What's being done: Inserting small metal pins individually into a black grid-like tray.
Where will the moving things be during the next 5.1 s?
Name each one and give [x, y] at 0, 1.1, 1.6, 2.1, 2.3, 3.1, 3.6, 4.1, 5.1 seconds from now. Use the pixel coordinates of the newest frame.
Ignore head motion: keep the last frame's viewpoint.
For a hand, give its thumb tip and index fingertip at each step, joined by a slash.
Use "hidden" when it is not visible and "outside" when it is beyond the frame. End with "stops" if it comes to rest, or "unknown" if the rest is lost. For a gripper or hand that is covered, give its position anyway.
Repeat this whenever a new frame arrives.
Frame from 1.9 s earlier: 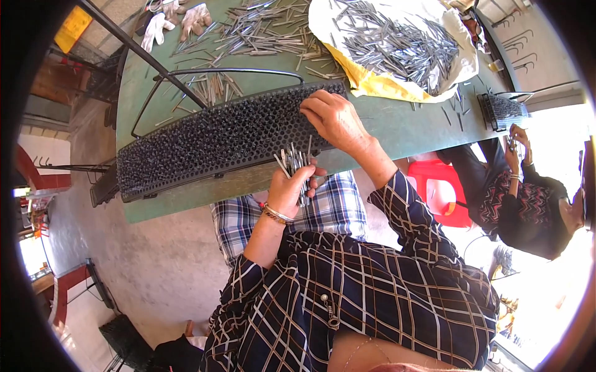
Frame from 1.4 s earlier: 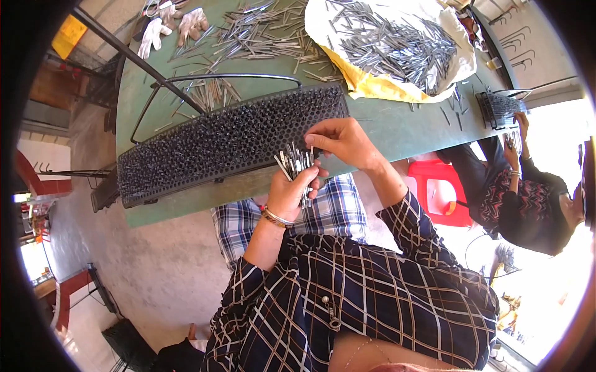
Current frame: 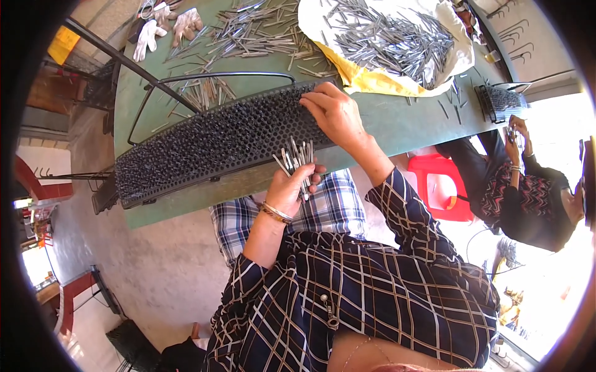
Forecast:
small metal pin: hidden hidden [316, 125] [308, 104] [306, 107] hidden hidden hidden hidden
right hand: [306, 104]/[306, 98] [306, 141]/[308, 139] [321, 111]/[320, 110] [314, 96]/[315, 88] [313, 98]/[314, 92] [314, 104]/[313, 96] [313, 107]/[310, 97] [308, 145]/[308, 141] [312, 106]/[308, 99]

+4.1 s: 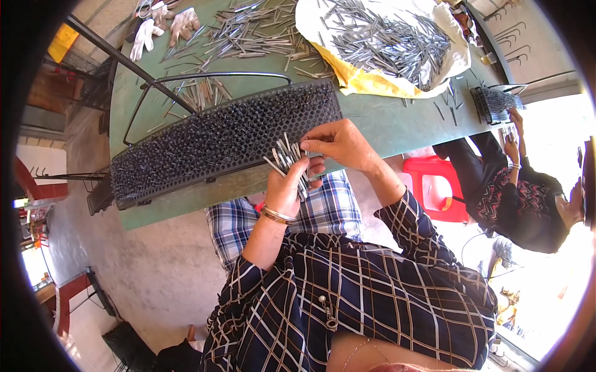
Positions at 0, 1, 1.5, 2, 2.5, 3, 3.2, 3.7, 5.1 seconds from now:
left hand: [305, 158]/[310, 153] [305, 162]/[310, 160] stops
right hand: [306, 146]/[305, 142] [310, 106]/[306, 100] [306, 114]/[298, 103] [309, 117]/[311, 114] [309, 115]/[314, 111] [311, 113]/[314, 111] [308, 115]/[311, 113] [313, 103]/[318, 99] [307, 112]/[308, 108]

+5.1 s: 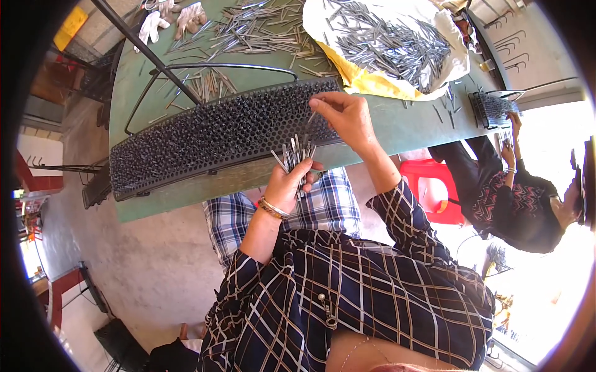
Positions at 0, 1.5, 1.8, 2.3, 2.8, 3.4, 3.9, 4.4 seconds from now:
small metal pin: hidden hidden hidden [306, 122] [305, 109] [306, 107] hidden hidden
right hand: [313, 107]/[313, 104] [296, 115]/[298, 105] [296, 112]/[297, 99] [309, 107]/[309, 107] [311, 97]/[309, 90] [313, 97]/[311, 92] [306, 104]/[305, 98] [305, 104]/[305, 99]

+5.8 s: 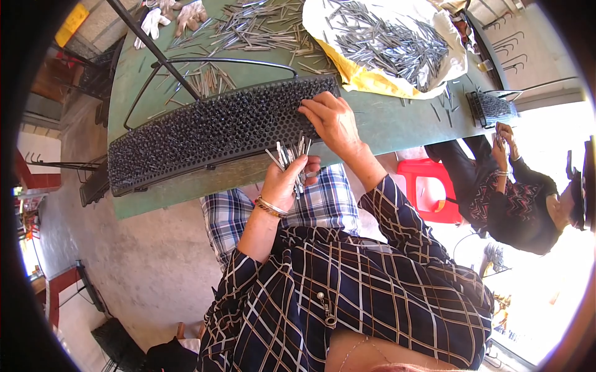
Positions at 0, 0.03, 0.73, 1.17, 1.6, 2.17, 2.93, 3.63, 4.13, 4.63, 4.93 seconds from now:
right hand: [305, 112]/[306, 103] [305, 112]/[306, 102] [300, 133]/[301, 133] [289, 105]/[288, 99] [291, 103]/[289, 98] [289, 101]/[288, 97] [284, 103]/[282, 98] [294, 95]/[292, 93] [285, 105]/[284, 100] [283, 118]/[282, 107] [295, 128]/[297, 125]

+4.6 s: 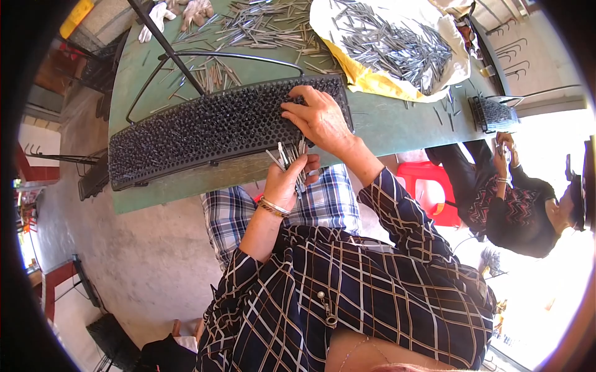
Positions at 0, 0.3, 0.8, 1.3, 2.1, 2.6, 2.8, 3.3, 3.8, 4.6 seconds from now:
right hand: [288, 116]/[287, 105] [300, 127]/[302, 123] [314, 98]/[313, 96] [311, 96]/[313, 94] [306, 112]/[308, 105] [305, 126]/[306, 119] [304, 129]/[303, 125] [289, 109]/[288, 100] [286, 118]/[283, 109] [295, 108]/[295, 101]

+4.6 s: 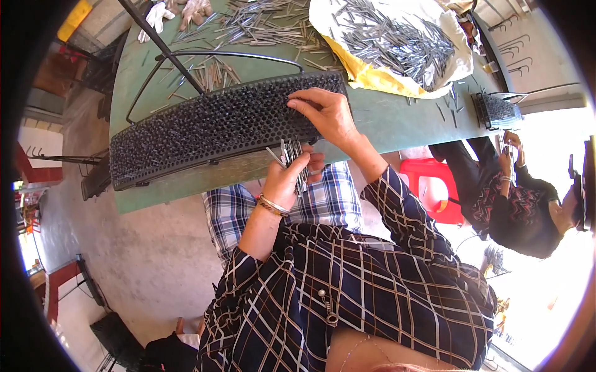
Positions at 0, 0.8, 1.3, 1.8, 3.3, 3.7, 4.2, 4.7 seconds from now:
bundle of metal pins: [290, 157] [289, 158] [290, 159] [289, 156] [295, 153] [291, 155] [293, 157] [303, 152]
small metal pin: hidden hidden hidden hidden hidden hidden [302, 142] [327, 114]
left hand: [306, 154]/[311, 149] [305, 155]/[309, 150] [307, 157]/[311, 152] [305, 153]/[310, 148] [308, 149]/[312, 146] [305, 151]/[308, 147] [310, 152]/[313, 147] [320, 150]/[323, 147]
right hand: [294, 105]/[294, 98] [292, 109]/[293, 104] [288, 117]/[287, 112] [299, 107]/[299, 101] [298, 109]/[297, 100] [294, 115]/[292, 106] [307, 131]/[308, 125] [335, 98]/[330, 99]

